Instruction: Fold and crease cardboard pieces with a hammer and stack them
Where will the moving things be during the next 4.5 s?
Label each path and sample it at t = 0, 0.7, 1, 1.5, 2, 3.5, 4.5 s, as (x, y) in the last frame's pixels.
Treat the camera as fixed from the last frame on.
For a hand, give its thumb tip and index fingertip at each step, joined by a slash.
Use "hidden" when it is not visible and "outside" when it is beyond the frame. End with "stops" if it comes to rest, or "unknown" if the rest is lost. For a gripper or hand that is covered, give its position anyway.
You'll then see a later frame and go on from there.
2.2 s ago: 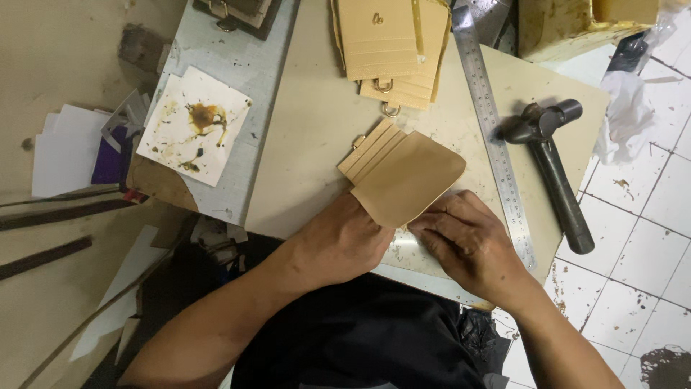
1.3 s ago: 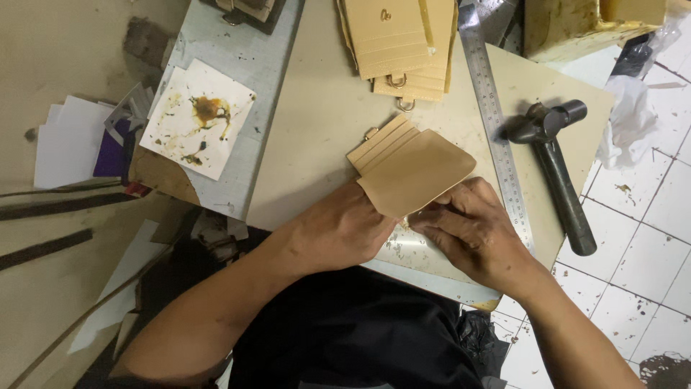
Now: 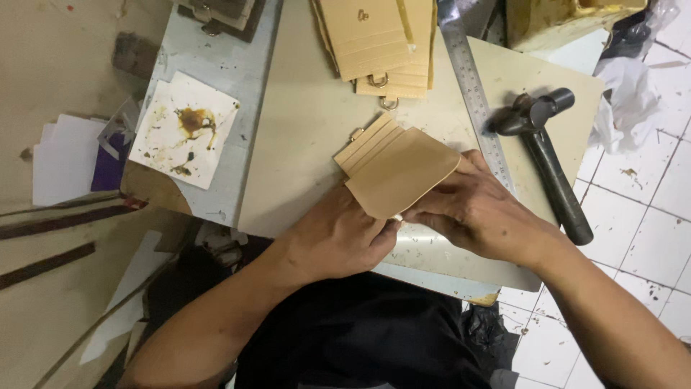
tan card holder with clear window and metal ring: (397, 171) (393, 167) (395, 167) (393, 162) (350, 243) (537, 308) (540, 292)
black hammer: (548, 160) (552, 157) (475, 260) (438, 257) (562, 182) (562, 194) (562, 194)
left hand: (394, 218)/(391, 214) (392, 218)/(380, 208) (363, 207)/(388, 203) (365, 211)/(397, 190) (333, 272)/(351, 255) (535, 325)/(526, 285) (528, 304)/(523, 250)
right hand: (412, 222)/(399, 216) (530, 157)/(547, 135) (471, 265)/(469, 250) (432, 256)/(432, 217) (531, 169)/(555, 140) (559, 256)/(517, 228) (568, 248)/(528, 232)

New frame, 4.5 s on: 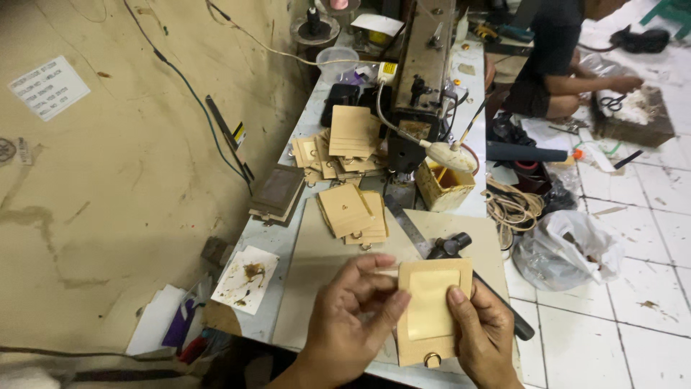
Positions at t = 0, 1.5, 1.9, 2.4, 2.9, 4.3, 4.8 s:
tan card holder with clear window and metal ring: (434, 311) (388, 304) (408, 265) (382, 256) (381, 256) (380, 278) (385, 281)
left hand: (403, 294)/(394, 271) (403, 275)/(387, 281) (380, 246)/(373, 210) (363, 224)/(366, 216) (365, 223)/(367, 216) (373, 253)/(369, 226) (346, 287)/(364, 253)
right hand: (454, 294)/(437, 293) (401, 313)/(402, 283) (421, 292)/(431, 267) (407, 314)/(410, 286) (409, 314)/(408, 289) (419, 295)/(415, 291) (390, 311)/(393, 289)

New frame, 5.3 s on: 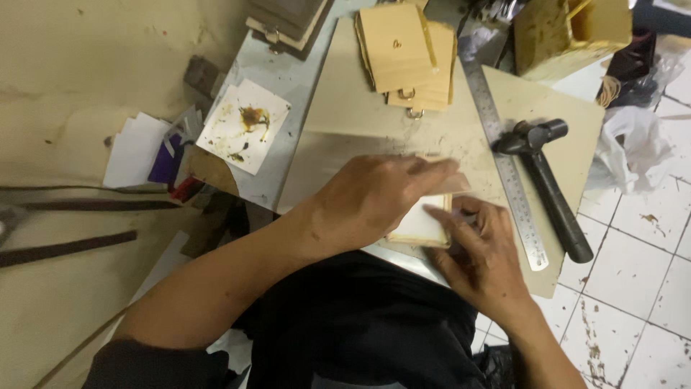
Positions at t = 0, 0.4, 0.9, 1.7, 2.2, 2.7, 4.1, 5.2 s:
tan card holder with clear window and metal ring: (426, 211) (433, 190) (427, 181) (429, 185) stops
left hand: (414, 195)/(457, 175) (416, 216)/(438, 168) (425, 193)/(432, 160) (398, 189)/(422, 167) (398, 190)/(421, 168) (399, 190)/(423, 166) (395, 208)/(428, 164) (398, 227)/(427, 183)
right hand: (429, 252)/(431, 210) (415, 252)/(411, 226) (424, 238)/(411, 236) (398, 241)/(410, 237) (404, 238)/(399, 234) (402, 246)/(404, 234) (414, 239)/(421, 239) (416, 235)/(412, 238)

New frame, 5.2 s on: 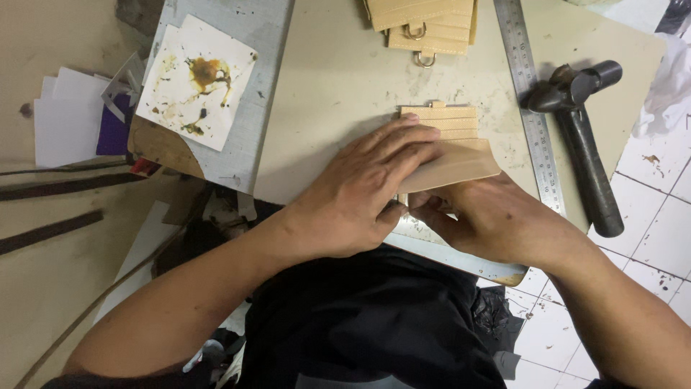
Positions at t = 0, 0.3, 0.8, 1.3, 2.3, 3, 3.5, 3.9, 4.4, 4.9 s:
tan card holder with clear window and metal ring: (446, 155) (446, 156) (448, 155) (445, 155) (444, 153) (445, 167) (515, 186) (555, 228) (555, 237) (557, 243)
left hand: (403, 206)/(441, 152) (404, 212)/(441, 153) (401, 208)/(441, 147) (402, 211)/(440, 146) (411, 205)/(439, 150) (425, 143)/(440, 113) (499, 161)/(493, 53) (546, 217)/(566, 156) (541, 222)/(559, 174) (538, 231)/(554, 176)
right hand: (423, 213)/(418, 215) (423, 213)/(422, 214) (428, 216)/(425, 205) (426, 211)/(423, 211) (424, 208)/(427, 206) (459, 226)/(456, 184) (571, 181)/(548, 178) (577, 192)/(550, 182) (585, 198)/(553, 180) (587, 204)/(552, 192)

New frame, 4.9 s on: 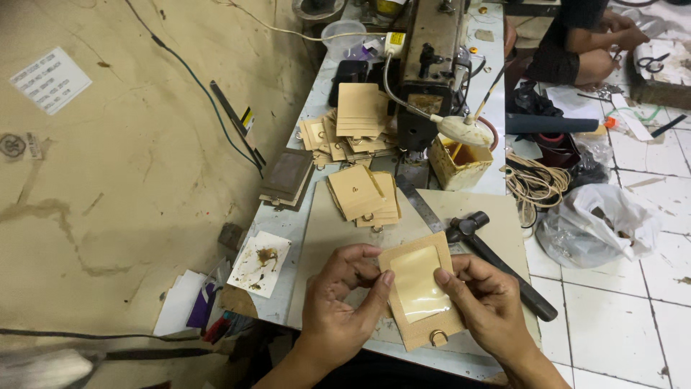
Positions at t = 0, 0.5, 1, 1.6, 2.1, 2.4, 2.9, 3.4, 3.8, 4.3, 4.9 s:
tan card holder with clear window and metal ring: (422, 291) (426, 299) (411, 284) (404, 280) (403, 272) (395, 280) (388, 272) (391, 271) stops
left hand: (391, 276)/(381, 252) (395, 290)/(392, 265) (410, 260)/(410, 247) (403, 251)/(405, 240) (406, 246)/(408, 237) (394, 301)/(399, 294) (386, 311)/(388, 297) (385, 312)/(390, 296) (388, 317)/(388, 301) stops
right hand: (441, 275)/(431, 275) (440, 284)/(431, 282) (428, 278)/(423, 275) (422, 275)/(418, 273) (421, 266)/(419, 267) (409, 297)/(403, 281) (396, 314)/(390, 309) (396, 316)/(398, 311) (404, 325)/(400, 313) (396, 311)/(395, 310) (408, 320)/(401, 311)

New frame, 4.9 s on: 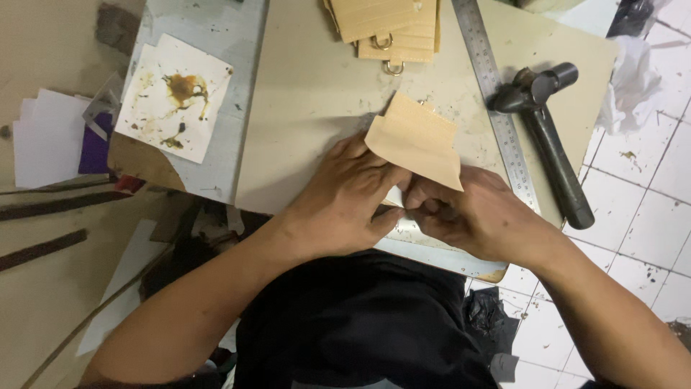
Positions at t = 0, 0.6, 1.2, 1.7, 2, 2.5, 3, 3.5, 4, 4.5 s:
tan card holder with clear window and metal ring: (415, 148) (415, 148) (412, 143) (415, 139) (419, 148) (409, 149) (415, 146) (416, 121) outside outside
black hammer: (547, 140) (547, 140) (547, 140) (547, 140) (547, 140) (503, 237) (456, 241) (556, 172) (553, 173) outside
left hand: (398, 214)/(400, 192) (396, 214)/(395, 194) (401, 214)/(396, 187) (402, 212)/(405, 181) (395, 207)/(402, 177) (381, 191)/(414, 156) (377, 204)/(422, 151) (401, 180)/(404, 180) outside unknown
right hand: (421, 219)/(414, 207) (413, 216)/(406, 210) (417, 214)/(414, 207) (414, 201)/(427, 171) (496, 153)/(510, 141) (497, 246)/(491, 228) (453, 253)/(448, 217) (541, 178)/(553, 144) (534, 168)/(558, 141) outside

